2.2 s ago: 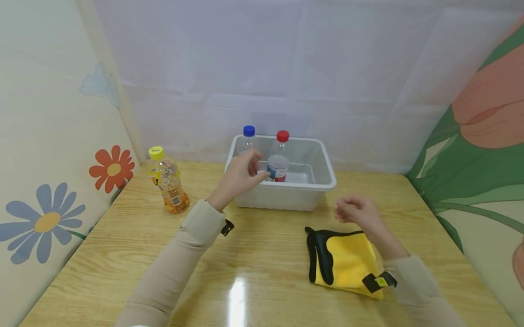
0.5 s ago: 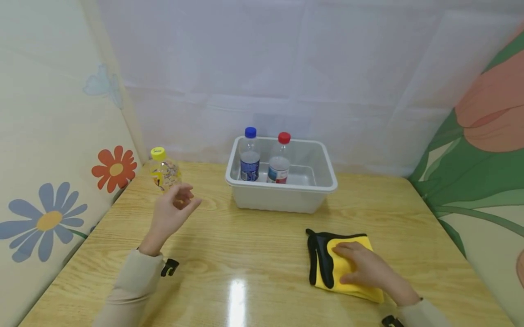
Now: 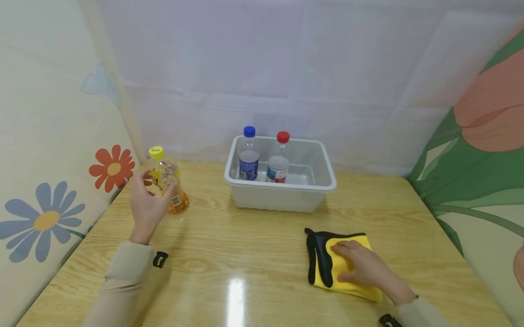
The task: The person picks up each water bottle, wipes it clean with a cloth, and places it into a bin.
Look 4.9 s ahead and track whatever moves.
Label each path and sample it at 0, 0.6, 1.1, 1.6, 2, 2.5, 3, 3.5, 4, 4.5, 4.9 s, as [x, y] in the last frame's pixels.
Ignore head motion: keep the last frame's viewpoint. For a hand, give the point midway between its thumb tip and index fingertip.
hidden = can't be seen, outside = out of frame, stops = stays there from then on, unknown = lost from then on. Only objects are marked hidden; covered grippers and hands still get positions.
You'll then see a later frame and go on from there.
yellow-capped bottle of amber drink: [168, 182] [167, 180] [172, 184] [183, 190] [195, 195] [209, 202] [228, 207] [249, 215] [264, 220] [271, 224] [273, 224]
yellow and black cloth: [342, 263] [342, 263] [341, 262] [338, 259] [339, 257] [336, 255] [333, 251] [329, 245] [326, 239] [316, 230] [308, 229]
left hand: [165, 179] [160, 166] [165, 169] [176, 176] [188, 182] [206, 189] [228, 195] [249, 202] [267, 208] [275, 213] [277, 214]
right hand: [341, 267] [340, 265] [338, 260] [341, 257] [340, 253] [341, 249] [338, 244] [335, 239] [334, 232] [328, 220] [318, 217]

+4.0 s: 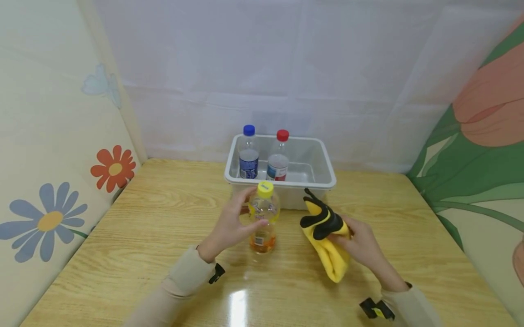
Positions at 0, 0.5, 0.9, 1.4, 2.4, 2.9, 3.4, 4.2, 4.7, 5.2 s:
yellow-capped bottle of amber drink: [264, 217] [272, 221] stops
yellow and black cloth: [326, 236] [316, 227] [308, 226] [300, 228] [295, 245] [296, 251] [299, 249] [308, 232] [308, 224] [304, 221]
left hand: [267, 206] [275, 211] [277, 212] [278, 212] [278, 212] [278, 212] [278, 211] [274, 210] stops
right hand: [334, 229] [328, 218] [318, 215] [309, 218] [300, 231] [298, 237] [305, 232] [319, 225] [321, 216] [315, 211]

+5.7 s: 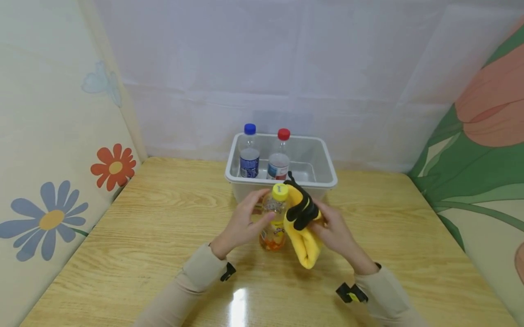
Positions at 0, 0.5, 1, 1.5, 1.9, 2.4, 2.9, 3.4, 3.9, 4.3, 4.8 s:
yellow and black cloth: [302, 223] [300, 228] [298, 237] [296, 244] [296, 250] [297, 250] [298, 251] [301, 252] [309, 234] [312, 229] [307, 224]
right hand: [312, 212] [307, 218] [304, 225] [300, 231] [299, 235] [301, 234] [303, 235] [307, 235] [320, 226] [323, 219] [321, 217]

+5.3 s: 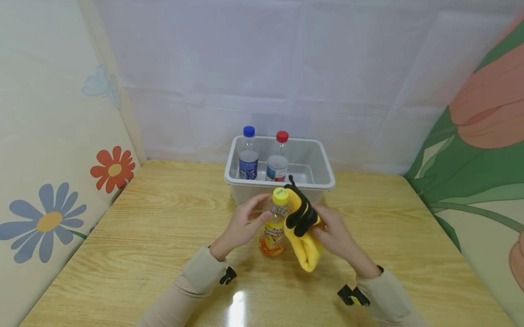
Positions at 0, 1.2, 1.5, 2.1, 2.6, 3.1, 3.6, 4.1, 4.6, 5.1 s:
yellow and black cloth: [302, 226] [298, 242] [296, 247] [296, 253] [297, 254] [302, 254] [309, 240] [312, 230] [307, 223] [302, 219]
right hand: [313, 217] [304, 229] [301, 232] [300, 238] [301, 239] [306, 238] [317, 231] [322, 224] [319, 215] [314, 212]

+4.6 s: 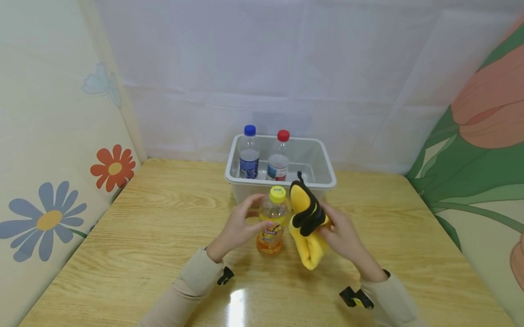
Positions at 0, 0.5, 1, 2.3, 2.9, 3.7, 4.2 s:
yellow and black cloth: [308, 223] [303, 219] [300, 221] [295, 240] [295, 245] [297, 248] [298, 250]
right hand: [321, 215] [316, 212] [310, 216] [301, 227] [298, 230] [303, 232] [303, 234]

